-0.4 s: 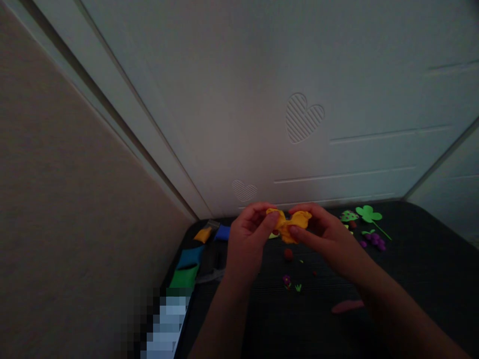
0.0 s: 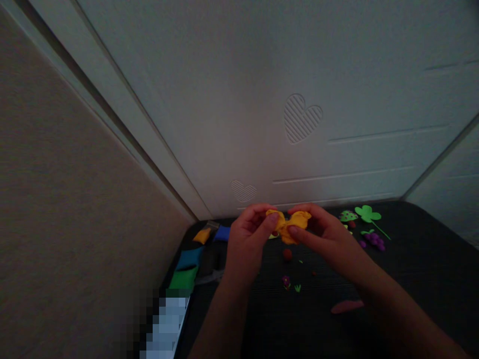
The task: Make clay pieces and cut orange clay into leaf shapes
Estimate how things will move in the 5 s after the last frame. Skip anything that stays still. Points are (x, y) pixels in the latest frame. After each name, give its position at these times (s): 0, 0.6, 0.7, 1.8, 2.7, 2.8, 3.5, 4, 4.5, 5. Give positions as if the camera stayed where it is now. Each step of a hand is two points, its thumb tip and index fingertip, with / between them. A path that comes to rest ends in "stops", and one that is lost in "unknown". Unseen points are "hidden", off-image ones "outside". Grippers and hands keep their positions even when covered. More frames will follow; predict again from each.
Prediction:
orange-yellow clay lump: (290, 225) (290, 225) (291, 225) (302, 216) (300, 225) (297, 224) (295, 221) (294, 223) (291, 226) (301, 230)
left hand: (277, 215)/(276, 210) (281, 217)/(279, 213) (281, 217)/(280, 213) (268, 210)/(261, 206) (304, 231)/(302, 217) (299, 225)/(302, 221) (292, 231)/(304, 216) (293, 221)/(296, 227) (284, 215)/(286, 233) (285, 215)/(297, 235)
right hand: (290, 229)/(287, 215) (291, 230)/(287, 216) (290, 230)/(287, 215) (312, 215)/(310, 196) (304, 218)/(293, 214) (306, 218)/(291, 206) (302, 224)/(290, 205) (300, 227)/(289, 213) (287, 247)/(285, 207) (294, 241)/(290, 219)

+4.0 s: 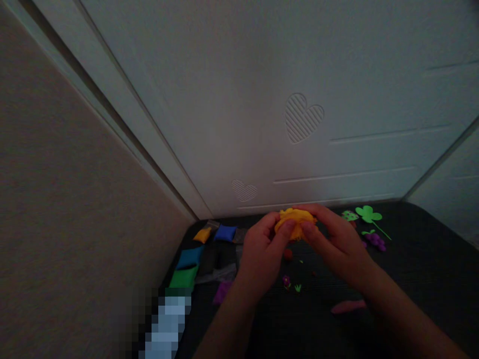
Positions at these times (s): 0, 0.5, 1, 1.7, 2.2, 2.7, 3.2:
orange-yellow clay lump: (295, 222) (291, 226) (302, 229) (298, 239) (304, 250) (302, 254) (299, 257)
left hand: (293, 220)/(297, 227) (284, 215)/(287, 233) (286, 215)/(298, 235) (287, 215)/(300, 221) (294, 220)/(301, 231) (268, 213)/(300, 204) (299, 224)/(310, 210)
right hand: (301, 227)/(290, 213) (288, 247)/(286, 207) (295, 240)/(291, 219) (295, 233)/(288, 225) (299, 231)/(293, 237) (292, 240)/(277, 218) (291, 277)/(290, 214)

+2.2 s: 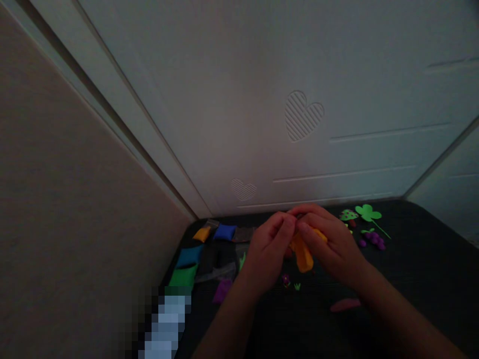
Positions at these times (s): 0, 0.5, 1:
left hand: (293, 219)/(301, 230) (267, 212)/(300, 203) (299, 223)/(310, 209)
right hand: (298, 230)/(293, 236) (292, 239)/(277, 216) (291, 276)/(289, 213)

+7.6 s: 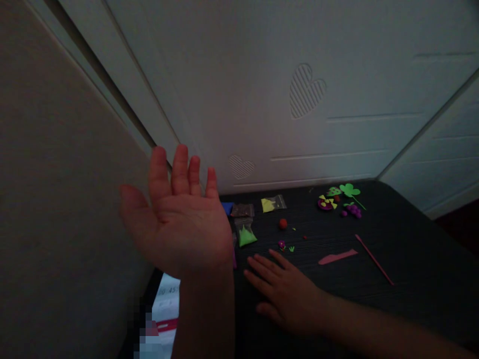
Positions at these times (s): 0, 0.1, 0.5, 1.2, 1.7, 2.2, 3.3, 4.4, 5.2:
left hand: (124, 192)/(162, 146) (124, 192)/(164, 146) (119, 194)/(162, 148) (120, 193)/(165, 148) (127, 186)/(167, 151) (143, 182)/(184, 152) (159, 177)/(199, 151) (165, 176)/(202, 153) (169, 175)/(203, 152)
right hand: (261, 309)/(247, 273) (268, 282)/(257, 250) (264, 340)/(243, 291) (278, 294)/(264, 259) (263, 304)/(251, 266) (255, 332)/(241, 285) (292, 354)/(269, 303) (283, 300)/(268, 266) (294, 325)/(273, 284)

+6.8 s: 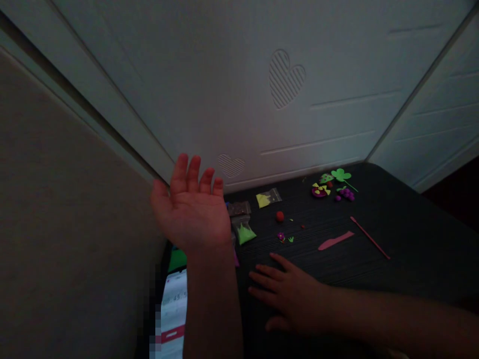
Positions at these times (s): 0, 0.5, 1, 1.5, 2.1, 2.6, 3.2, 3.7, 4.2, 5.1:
right hand: (269, 346)/(249, 300) outside/(268, 310) (299, 304)/(280, 270) (277, 290)/(262, 262) (263, 303)/(251, 269) (271, 343)/(251, 302) (287, 355)/(265, 315) (306, 302)/(285, 279) (283, 287)/(270, 263) (299, 306)/(281, 277)

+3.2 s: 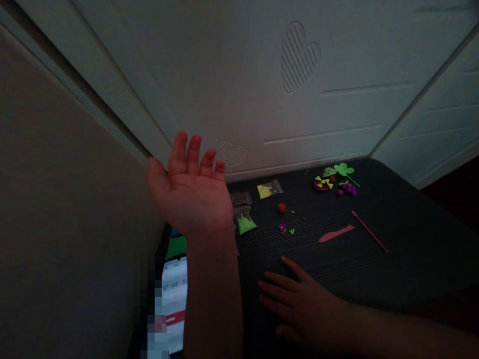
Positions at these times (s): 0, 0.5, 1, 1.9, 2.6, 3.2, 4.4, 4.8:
orange-yellow clay lump: hidden hidden hidden hidden hidden hidden (271, 262) (261, 257)
left hand: (148, 157)/(186, 134) (145, 158)/(185, 136) (154, 159)/(192, 138) (160, 157)/(198, 136) (162, 156)/(205, 139) (160, 160)/(200, 139) (278, 265)/(270, 252) (263, 255)/(263, 237)
right hand: (285, 339)/(263, 302) (305, 291)/(285, 268) (283, 276)/(269, 253) (298, 294)/(280, 266) (277, 294)/(264, 257) (277, 303)/(261, 262) (338, 224)/(328, 222) (315, 215)/(308, 212)

